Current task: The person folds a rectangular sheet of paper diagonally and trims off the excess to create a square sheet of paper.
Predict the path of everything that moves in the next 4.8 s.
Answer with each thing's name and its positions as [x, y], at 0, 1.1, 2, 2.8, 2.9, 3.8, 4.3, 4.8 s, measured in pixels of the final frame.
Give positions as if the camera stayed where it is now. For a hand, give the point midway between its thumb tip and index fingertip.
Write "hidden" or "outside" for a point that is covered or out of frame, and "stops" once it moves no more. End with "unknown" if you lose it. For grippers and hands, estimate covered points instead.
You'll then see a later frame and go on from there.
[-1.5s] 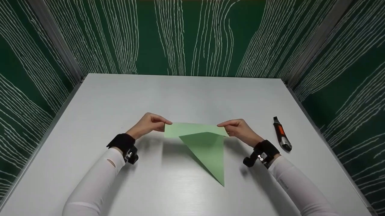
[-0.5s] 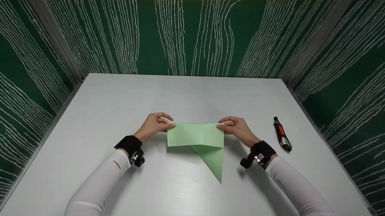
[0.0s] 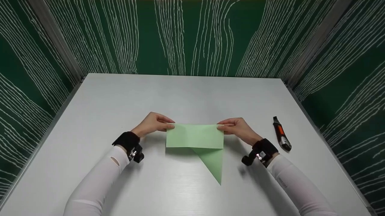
light green sheet of paper: [200, 143] [202, 141] [201, 147] [204, 151] [204, 151] [201, 152] [198, 152] [194, 151]
left hand: [182, 124] [181, 125] [193, 132] [197, 134] [197, 135] [204, 135] [202, 135] [198, 134]
right hand: [225, 126] [225, 123] [222, 125] [213, 132] [212, 133] [209, 133] [210, 134] [215, 133]

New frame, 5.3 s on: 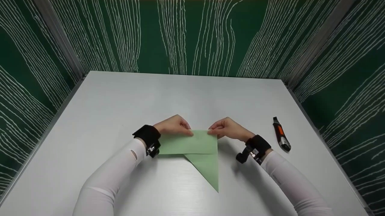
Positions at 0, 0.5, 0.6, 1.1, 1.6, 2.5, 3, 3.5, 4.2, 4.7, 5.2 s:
left hand: [199, 133] [202, 136] [201, 136] [201, 135] [208, 131] [208, 133] [207, 131] [206, 133] [203, 133] [199, 133] [194, 133]

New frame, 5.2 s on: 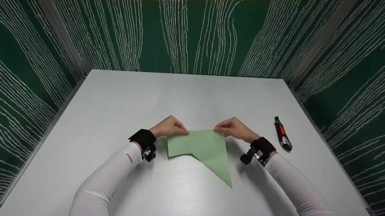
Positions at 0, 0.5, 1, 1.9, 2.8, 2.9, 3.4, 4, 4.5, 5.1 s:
light green sheet of paper: [203, 149] [203, 150] [207, 150] [209, 149] [211, 147] stops
left hand: [195, 132] [196, 132] [196, 133] [192, 133] [191, 131] [191, 131] [189, 129] stops

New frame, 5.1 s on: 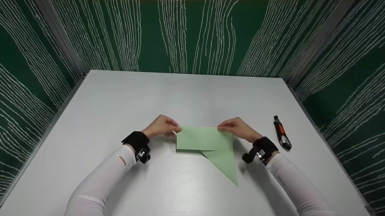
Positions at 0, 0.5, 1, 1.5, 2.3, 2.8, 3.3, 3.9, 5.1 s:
light green sheet of paper: [211, 146] [207, 145] [202, 144] [197, 145] [191, 142] [185, 142] [185, 142] [186, 143] [191, 139]
left hand: [188, 128] [185, 127] [180, 125] [178, 123] [194, 129] [196, 127] [198, 128] [199, 129] unknown
right hand: [225, 127] [228, 128] [229, 129] [226, 133] [222, 137] [212, 151] [213, 154] [207, 139] [211, 138]

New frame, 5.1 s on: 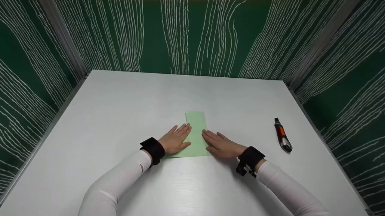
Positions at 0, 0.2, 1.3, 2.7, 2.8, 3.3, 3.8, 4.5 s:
black and orange utility knife: [282, 135] [282, 135] [282, 134] [263, 132] [259, 133] [235, 143] [217, 159] [209, 168]
right hand: [212, 139] [213, 138] [287, 132] [268, 131] [263, 132] [241, 144] [223, 159] [214, 168]

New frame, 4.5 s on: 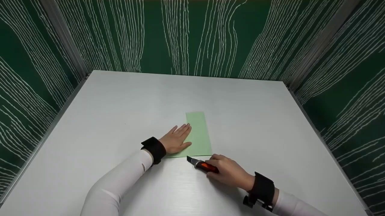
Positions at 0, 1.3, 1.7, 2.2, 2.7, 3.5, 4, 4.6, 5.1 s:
black and orange utility knife: [209, 168] [211, 169] [213, 168] [218, 169] [220, 169] [222, 171] [224, 172] [225, 167] [226, 163]
right hand: [214, 168] [215, 169] [219, 168] [223, 169] [222, 169] [225, 171] [227, 171] [229, 167] [230, 162]

